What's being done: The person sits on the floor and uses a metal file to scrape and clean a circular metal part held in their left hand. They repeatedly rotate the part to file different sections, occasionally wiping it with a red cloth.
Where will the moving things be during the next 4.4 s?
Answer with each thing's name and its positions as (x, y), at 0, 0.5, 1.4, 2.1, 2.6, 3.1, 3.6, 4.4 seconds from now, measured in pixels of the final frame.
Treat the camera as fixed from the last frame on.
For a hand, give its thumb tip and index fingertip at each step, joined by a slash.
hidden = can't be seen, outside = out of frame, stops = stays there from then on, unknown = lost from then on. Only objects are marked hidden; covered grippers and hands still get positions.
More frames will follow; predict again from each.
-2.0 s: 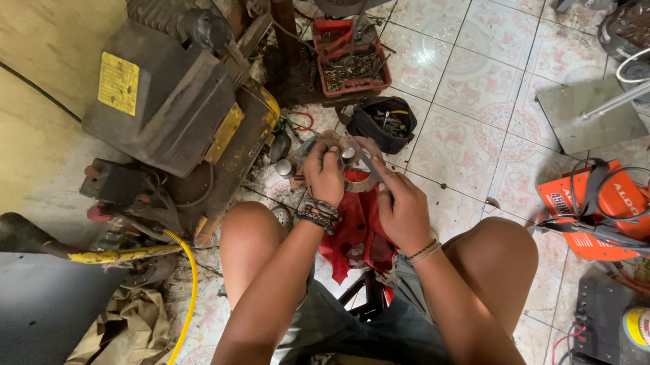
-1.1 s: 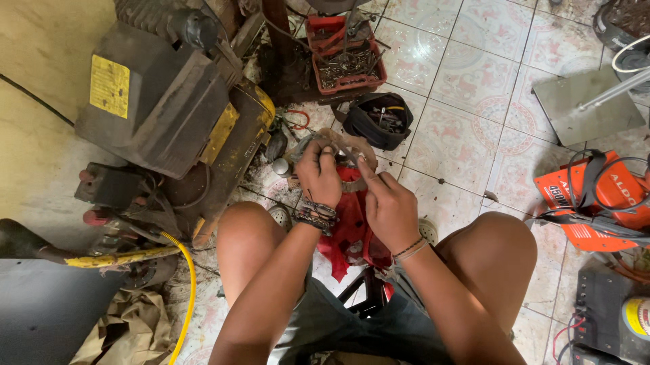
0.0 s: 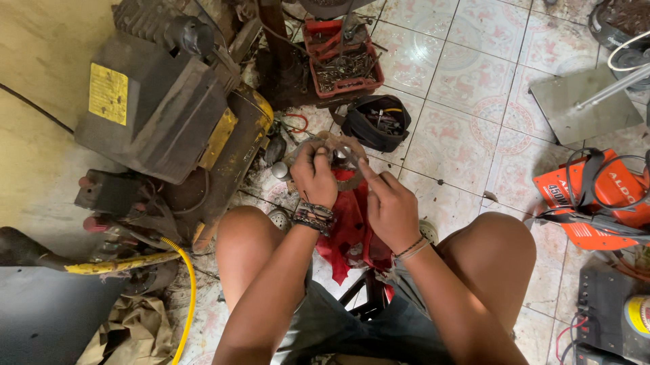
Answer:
rusty metal ring plate: (341, 162) (340, 161) (337, 159) (350, 149) stops
flat metal file: (353, 158) (345, 157) (341, 164) (365, 157) (361, 161) (372, 154) (359, 161) (352, 164)
left hand: (314, 147)/(328, 150) (317, 148)/(328, 151) (307, 149)/(321, 154) (325, 142)/(326, 136) (325, 142)/(331, 137) (325, 143)/(327, 139) (331, 148)/(335, 148) (326, 149)/(328, 147)
right hand: (377, 187)/(360, 161) (371, 188)/(352, 165) (366, 194)/(348, 171) (384, 177)/(371, 155) (380, 182)/(364, 159) (385, 176)/(374, 151) (375, 183)/(363, 161) (371, 186)/(356, 163)

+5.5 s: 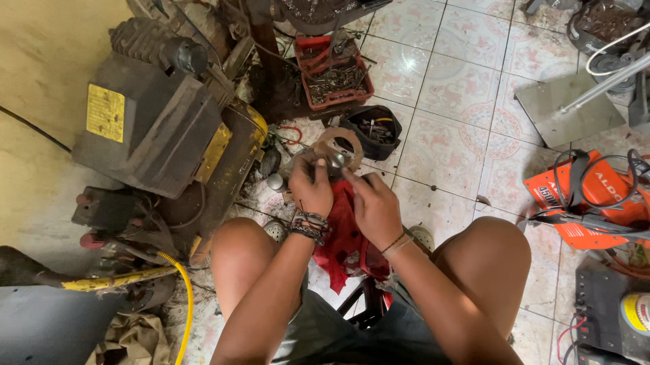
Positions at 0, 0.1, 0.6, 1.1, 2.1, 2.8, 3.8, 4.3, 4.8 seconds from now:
rusty metal ring plate: (338, 151) (339, 151) (339, 150) (341, 150) (340, 152) (343, 158) (341, 155) (341, 148) (358, 161)
flat metal file: (338, 163) (342, 162) (343, 165) (340, 164) (352, 158) (356, 154) (341, 168) (383, 142) (378, 141)
left hand: (316, 157)/(319, 158) (317, 158)/(319, 159) (316, 158)/(319, 158) (320, 157)/(321, 158) (318, 160)/(320, 161) (323, 162)/(324, 162) (317, 160)/(317, 161) (320, 161)/(320, 162) (344, 171)/(346, 166)
right hand: (361, 189)/(344, 174) (365, 186)/(349, 169) (366, 188)/(349, 171) (360, 187)/(345, 170) (369, 179)/(355, 163) (368, 176)/(356, 157) (363, 189)/(344, 171) (386, 167)/(390, 143) (386, 164)/(386, 143)

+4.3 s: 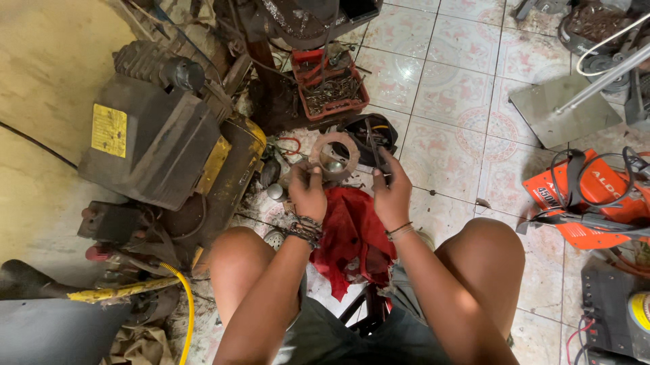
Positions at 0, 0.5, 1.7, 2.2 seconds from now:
rusty metal ring plate: (334, 156) (351, 167) (336, 152) (345, 144)
flat metal file: (374, 148) (370, 147) (376, 137) (365, 123)
left hand: (314, 169)/(315, 170) (338, 178)/(340, 173) (321, 166)/(326, 163) (323, 140)/(316, 134)
right hand: (378, 173)/(381, 149) (378, 169)/(378, 149) (370, 155)/(377, 136) (358, 137)/(356, 122)

